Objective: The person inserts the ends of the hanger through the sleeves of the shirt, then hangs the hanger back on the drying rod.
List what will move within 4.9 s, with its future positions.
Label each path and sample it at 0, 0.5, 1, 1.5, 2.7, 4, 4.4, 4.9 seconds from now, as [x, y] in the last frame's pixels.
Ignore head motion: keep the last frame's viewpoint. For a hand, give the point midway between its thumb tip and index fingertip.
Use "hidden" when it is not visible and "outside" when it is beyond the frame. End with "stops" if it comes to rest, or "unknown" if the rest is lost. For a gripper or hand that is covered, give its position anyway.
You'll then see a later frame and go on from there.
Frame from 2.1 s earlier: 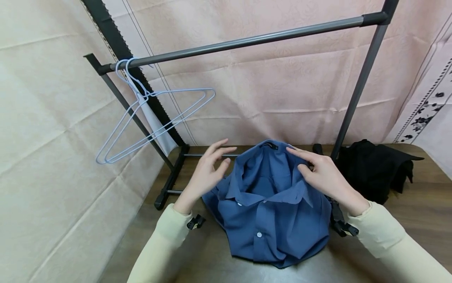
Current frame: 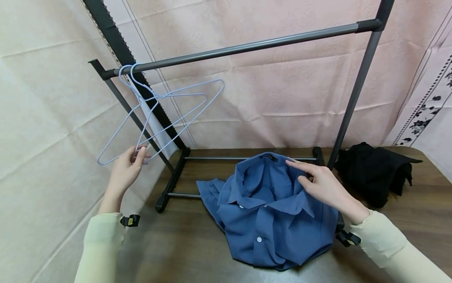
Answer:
light blue wire hanger: [168, 110] [174, 109] [181, 107] [183, 102] [212, 141] [239, 162] [251, 163] [261, 164]
left hand: [145, 148] [156, 145] [156, 144] [155, 142] [166, 168] [190, 179] [201, 180] [211, 181]
right hand: [292, 168] [292, 170] [291, 170] [292, 170] [293, 167] [289, 162] [286, 162] [278, 158]

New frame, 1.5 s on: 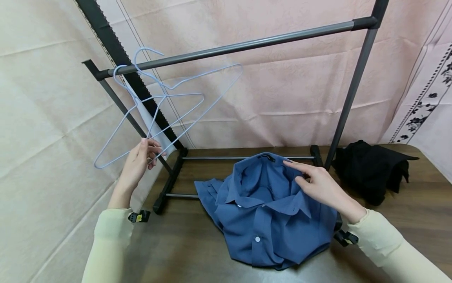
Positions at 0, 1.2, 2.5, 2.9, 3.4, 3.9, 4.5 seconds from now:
light blue wire hanger: [179, 102] [209, 142] [236, 162] [249, 163] [259, 164] [259, 161] [256, 164]
left hand: [152, 143] [163, 169] [187, 180] [198, 181] [208, 182] [208, 182] [207, 189]
right hand: [289, 169] [290, 166] [287, 162] [284, 161] [275, 158] [264, 153] [290, 150]

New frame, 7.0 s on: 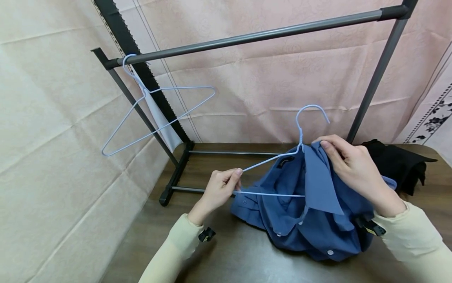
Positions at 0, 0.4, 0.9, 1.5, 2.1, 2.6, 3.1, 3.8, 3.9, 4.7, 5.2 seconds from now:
blue collared shirt: [314, 206] [319, 203] [325, 206] [325, 206] [330, 206] [334, 206] [333, 206] [324, 213] [323, 215] [322, 215] [317, 200]
light blue wire hanger: [299, 160] [290, 161] [283, 162] [293, 165] [282, 161] [283, 161] [286, 163] [305, 171] [306, 173] [310, 175] [319, 150]
left hand: [239, 180] [236, 184] [234, 186] [242, 188] [236, 187] [238, 187] [239, 187] [244, 189] [245, 190] [246, 186] [229, 165]
right hand: [318, 143] [306, 142] [337, 148] [322, 157] [345, 141] [373, 151] [353, 159] [325, 166] [320, 168] [318, 171] [333, 152]

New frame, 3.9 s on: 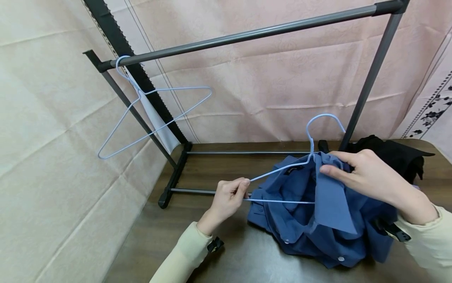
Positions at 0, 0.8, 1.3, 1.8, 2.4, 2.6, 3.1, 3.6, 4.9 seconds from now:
blue collared shirt: [326, 211] [326, 211] [321, 196] [316, 189] [311, 188] [309, 188] [311, 192] [310, 196] [306, 198]
light blue wire hanger: [307, 169] [311, 171] [320, 145] [327, 132] [330, 132] [328, 135] [324, 149] [325, 155] [322, 163]
left hand: [246, 189] [247, 185] [229, 165] [274, 176] [253, 166] [247, 163] [233, 158] [229, 159] [222, 155]
right hand: [321, 164] [319, 166] [335, 147] [341, 134] [344, 131] [344, 132] [337, 137] [336, 143] [327, 146]

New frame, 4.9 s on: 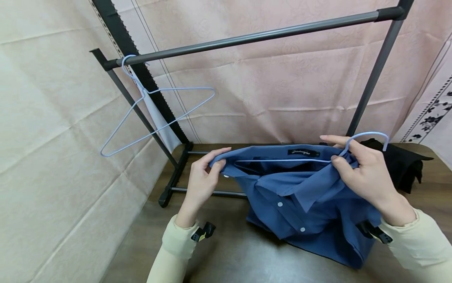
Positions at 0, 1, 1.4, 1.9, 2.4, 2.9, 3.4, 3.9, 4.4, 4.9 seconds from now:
blue collared shirt: [307, 198] [310, 197] [305, 197] [302, 197] [295, 196] [275, 186] [276, 193] [283, 203] [280, 205] [278, 206]
light blue wire hanger: [323, 164] [328, 157] [329, 159] [335, 160] [337, 159] [327, 155] [328, 156] [319, 166] [312, 170] [303, 172]
left hand: [225, 154] [246, 165] [229, 145] [232, 165] [207, 161] [185, 133] [200, 158] [229, 178] [242, 183] [247, 176]
right hand: [328, 148] [340, 140] [349, 143] [357, 140] [353, 141] [342, 140] [345, 136] [333, 146] [325, 151] [314, 155]

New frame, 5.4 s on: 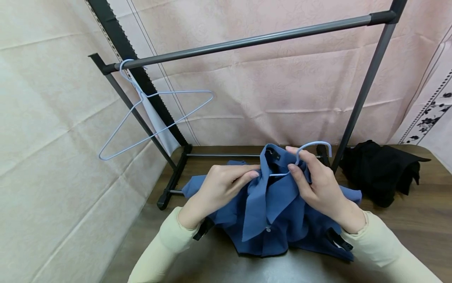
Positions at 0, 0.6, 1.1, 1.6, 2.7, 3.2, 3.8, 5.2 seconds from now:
blue collared shirt: [272, 206] [272, 208] [272, 204] [271, 201] [273, 202] [274, 201] [273, 199] [271, 155]
light blue wire hanger: [285, 175] [283, 174] [275, 167] [254, 159] [265, 156] [270, 155] [264, 150] [238, 98]
left hand: [256, 173] [264, 188] [248, 183] [229, 169] [213, 166] [209, 181] [204, 174] [187, 154]
right hand: [291, 160] [284, 160] [295, 154] [309, 158] [327, 170] [329, 170] [331, 164] [292, 172]

